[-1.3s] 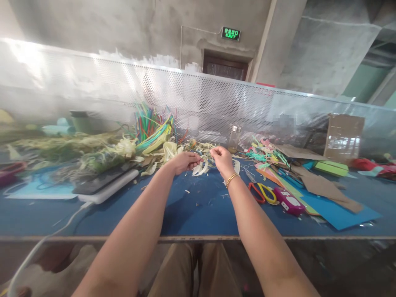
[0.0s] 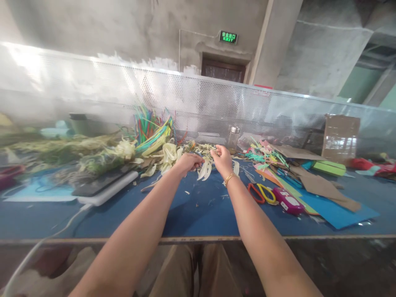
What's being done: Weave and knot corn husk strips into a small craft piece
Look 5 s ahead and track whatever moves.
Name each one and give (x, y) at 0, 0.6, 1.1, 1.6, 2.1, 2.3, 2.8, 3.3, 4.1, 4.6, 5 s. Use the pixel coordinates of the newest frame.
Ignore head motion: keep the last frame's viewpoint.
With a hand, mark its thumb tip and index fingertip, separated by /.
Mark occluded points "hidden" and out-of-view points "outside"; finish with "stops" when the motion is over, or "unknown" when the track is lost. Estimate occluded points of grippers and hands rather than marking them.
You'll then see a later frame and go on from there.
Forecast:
left hand: (203, 161)/(204, 162) (202, 156)/(201, 157) (203, 156)/(203, 157) (203, 158)/(204, 157) (201, 155)/(200, 153) (200, 155)/(199, 154) (200, 158)/(200, 158) (203, 163)/(202, 165) (205, 161)/(203, 161) (203, 158)/(201, 160) (203, 156)/(201, 157)
right hand: (212, 151)/(214, 148) (202, 159)/(205, 157) (201, 159)/(203, 161) (201, 156)/(204, 159) (204, 159)/(202, 159) (203, 159)/(202, 160) (202, 156)/(203, 159) (203, 155)/(201, 154) (202, 155)/(204, 159) (205, 158)/(205, 157) (202, 159)/(201, 159)

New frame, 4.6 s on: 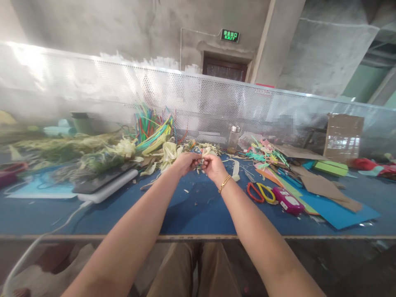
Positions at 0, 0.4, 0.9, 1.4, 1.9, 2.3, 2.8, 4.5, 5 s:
left hand: (203, 157)/(200, 159) (202, 154)/(201, 156) (201, 155)/(199, 156) (201, 155)/(199, 156) (203, 156)/(200, 154) (200, 152)/(198, 152) (196, 152)/(194, 154) (203, 155)/(201, 158) (199, 149)/(197, 154)

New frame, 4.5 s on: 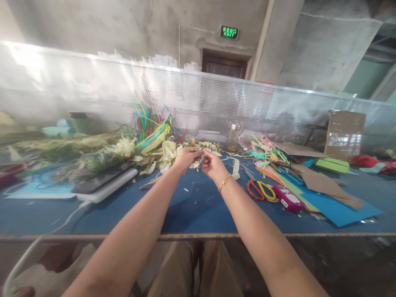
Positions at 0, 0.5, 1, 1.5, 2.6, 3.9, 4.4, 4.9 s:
knotted corn husk craft piece: (200, 158) (200, 155) (202, 152) (202, 149) (200, 157) (200, 157) (205, 154) (202, 154)
left hand: (203, 153)/(201, 157) (199, 148)/(197, 152) (198, 145)/(196, 152) (200, 147)/(199, 146) (199, 148)/(199, 152) (200, 148)/(198, 154) (206, 153)/(202, 158) (201, 149)/(199, 146)
right hand: (203, 150)/(205, 153) (201, 157)/(203, 157) (198, 156)/(197, 160) (200, 154)/(202, 157) (201, 151)/(202, 153) (200, 158)/(200, 155) (205, 156)/(203, 153) unknown

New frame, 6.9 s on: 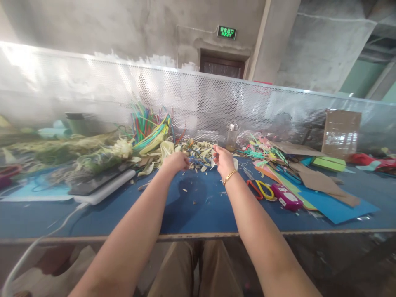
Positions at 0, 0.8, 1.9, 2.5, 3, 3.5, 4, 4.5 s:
knotted corn husk craft piece: (210, 157) (202, 158) (201, 161) (204, 161) (204, 161) (202, 162) stops
right hand: (217, 147)/(214, 146) (206, 150)/(204, 150) (204, 153)/(203, 158) (207, 147)/(203, 149) (205, 154)/(203, 154) (204, 153)/(203, 156) (203, 155)/(200, 154) (204, 156)/(203, 157)

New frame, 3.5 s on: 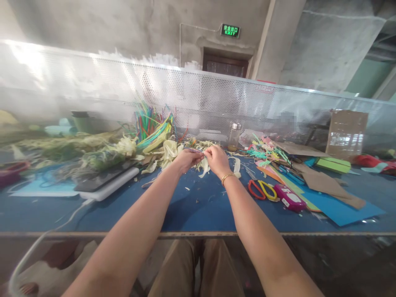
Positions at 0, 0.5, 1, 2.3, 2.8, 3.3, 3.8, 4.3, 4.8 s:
left hand: (206, 155)/(202, 154) (204, 154)/(200, 152) (205, 153)/(202, 149) (203, 150)/(200, 152) (201, 150)/(199, 156) (200, 145)/(197, 149) (202, 149)/(201, 153) (207, 154)/(204, 156) (207, 156)/(202, 156)
right hand: (207, 152)/(206, 155) (205, 154)/(203, 153) (206, 154)/(205, 155) (212, 147)/(211, 148) (215, 149)/(216, 149) (210, 151)/(209, 151) (206, 152)/(206, 154) (209, 150)/(204, 148) (209, 151)/(207, 153)

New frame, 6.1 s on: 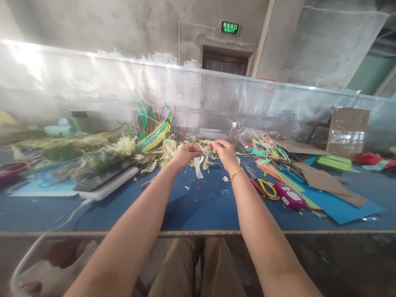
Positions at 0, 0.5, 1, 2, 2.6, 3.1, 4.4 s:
right hand: (212, 144)/(206, 147) (206, 153)/(202, 149) (206, 153)/(204, 153) (205, 153)/(204, 153) (206, 153)/(205, 153) (206, 153)/(205, 153) (212, 145)/(211, 150)

